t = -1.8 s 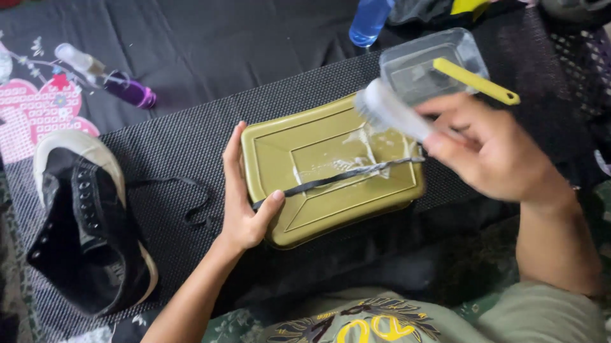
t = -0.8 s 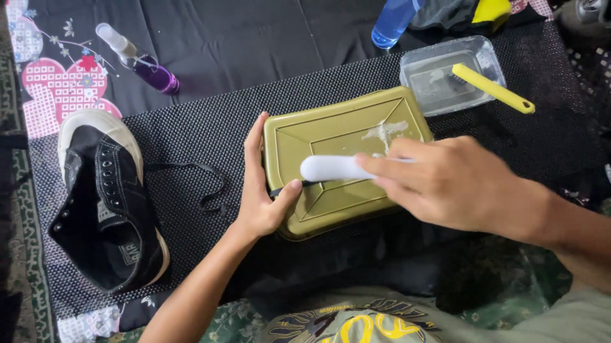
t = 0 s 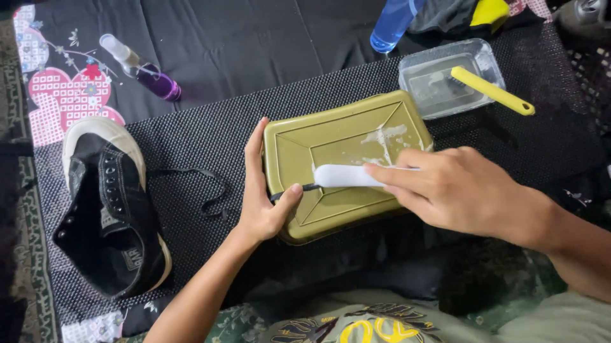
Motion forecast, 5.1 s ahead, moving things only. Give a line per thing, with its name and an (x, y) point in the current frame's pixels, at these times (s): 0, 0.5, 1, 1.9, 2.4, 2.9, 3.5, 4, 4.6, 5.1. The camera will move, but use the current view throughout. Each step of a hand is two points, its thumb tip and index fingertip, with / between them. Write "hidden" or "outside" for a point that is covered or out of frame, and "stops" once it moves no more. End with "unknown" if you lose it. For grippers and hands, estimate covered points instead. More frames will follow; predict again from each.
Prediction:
white scrubbing brush: (359, 176) (362, 167) (426, 154) (379, 169) (411, 167) (415, 170) (395, 177) (352, 180) (356, 179) (404, 166)
right hand: (393, 189)/(368, 168) (395, 185)/(372, 160) (466, 169)/(447, 141) (417, 188)/(390, 160) (453, 185)/(427, 156) (456, 189)/(429, 157) (435, 196)/(407, 167) (383, 197)/(359, 171) (390, 196)/(366, 172) (443, 185)/(417, 154)

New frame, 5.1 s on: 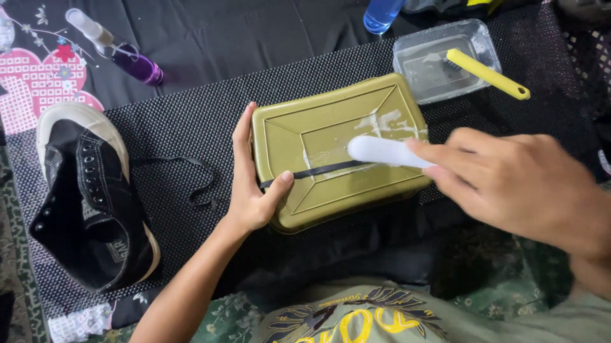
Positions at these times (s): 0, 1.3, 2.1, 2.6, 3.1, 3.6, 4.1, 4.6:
white scrubbing brush: (398, 152) (417, 154) (381, 157) (408, 158) (378, 160) (338, 168) (377, 154) (405, 155)
black shoelace: (297, 175) (299, 175) (299, 176) (300, 177) (299, 177) (268, 186) (298, 174) (300, 174)
right hand: (438, 172)/(413, 140) (455, 171)/(432, 141) (421, 178)/(392, 143) (444, 171)/(425, 144) (417, 183)/(390, 150) (373, 183)/(346, 156) (420, 172)/(391, 146) (448, 172)/(418, 145)

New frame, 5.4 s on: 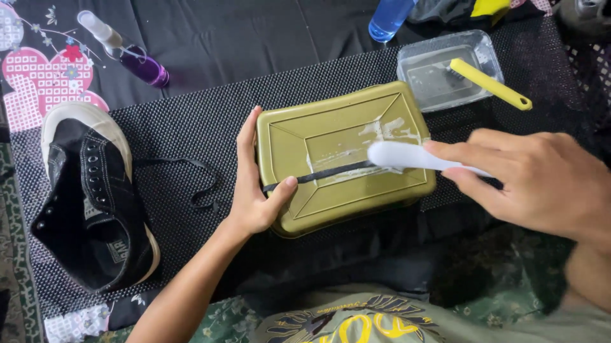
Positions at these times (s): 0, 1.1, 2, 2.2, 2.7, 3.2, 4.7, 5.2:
white scrubbing brush: (420, 157) (411, 155) (374, 157) (371, 158) (476, 154) (344, 171) (360, 162) (419, 160)
black shoelace: (302, 179) (296, 181) (290, 175) (290, 172) (300, 179) (274, 187) (300, 178) (300, 179)
right hand: (456, 172)/(429, 142) (447, 169)/(421, 142) (410, 168)/(382, 144) (406, 171)/(380, 144) (502, 167)/(486, 140) (377, 185)/(349, 159) (396, 172)/(369, 151) (455, 169)/(424, 149)

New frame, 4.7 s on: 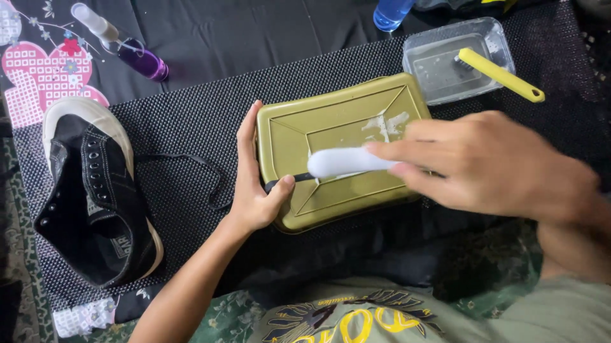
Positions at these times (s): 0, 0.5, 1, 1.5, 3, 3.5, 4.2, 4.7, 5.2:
white scrubbing brush: (361, 160) (423, 157) (366, 163) (376, 155) (419, 158) (364, 167) (343, 170) (422, 150) (386, 165)
black shoelace: (299, 177) (299, 178) (299, 177) (298, 177) (299, 177) (298, 177) (271, 186) (298, 178) (298, 178)
right hand: (398, 170)/(370, 148) (460, 166)/(428, 145) (398, 172)/(370, 154) (414, 165)/(383, 142) (452, 168)/(426, 144) (397, 178)/(370, 157) (378, 182)/(348, 158) (460, 160)/(432, 135) (424, 178)/(394, 154)

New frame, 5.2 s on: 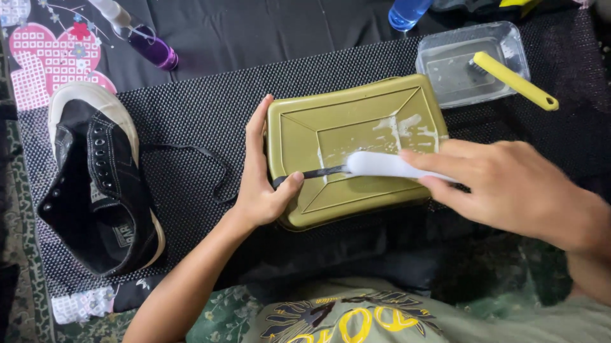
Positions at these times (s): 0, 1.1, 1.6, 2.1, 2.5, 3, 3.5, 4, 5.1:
white scrubbing brush: (396, 166) (424, 152) (404, 164) (350, 176) (431, 162) (364, 171) (436, 149) (408, 166) (471, 169)
black shoelace: (307, 174) (310, 176) (309, 178) (281, 184) (310, 177) stops
right hand: (434, 181)/(405, 155) (462, 163)/(436, 130) (439, 181)/(413, 153) (381, 188)/(357, 162) (466, 176)/(442, 145) (397, 183)/(371, 156) (472, 163)/(447, 132) (440, 183)/(417, 153) (498, 189)/(486, 153)

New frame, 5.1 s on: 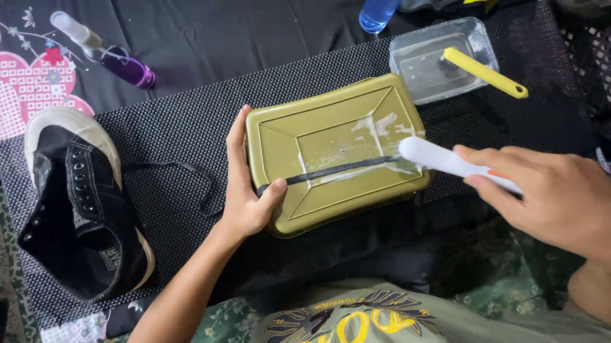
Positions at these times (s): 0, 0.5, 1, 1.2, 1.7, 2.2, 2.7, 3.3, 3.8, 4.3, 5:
white scrubbing brush: (451, 162) (349, 178) (388, 159) (400, 157) (403, 158) (409, 157) (406, 157) (410, 156) (374, 162) (375, 164) (427, 152)
black shoelace: (291, 180) (290, 182) (285, 179) (281, 179) (271, 182) (282, 178) (279, 179) (286, 179) (293, 178) stops
left hand: (281, 181)/(242, 113) (283, 182)/(243, 114) (273, 185)/(242, 113) (270, 183)/(243, 113) (276, 185)/(275, 176) (271, 173)/(270, 180) (283, 179)/(281, 178) (276, 178)/(269, 188) (281, 175)/(242, 135) (280, 175)/(240, 132) (283, 174)/(243, 114)
right hand: (478, 179)/(463, 145) (380, 191)/(358, 164) (415, 172)/(393, 149) (430, 169)/(406, 146) (430, 169)/(409, 147) (441, 174)/(417, 146) (433, 172)/(413, 148) (441, 172)/(418, 145) (410, 178)/(386, 145) (407, 179)/(384, 154) (461, 157)/(438, 129)

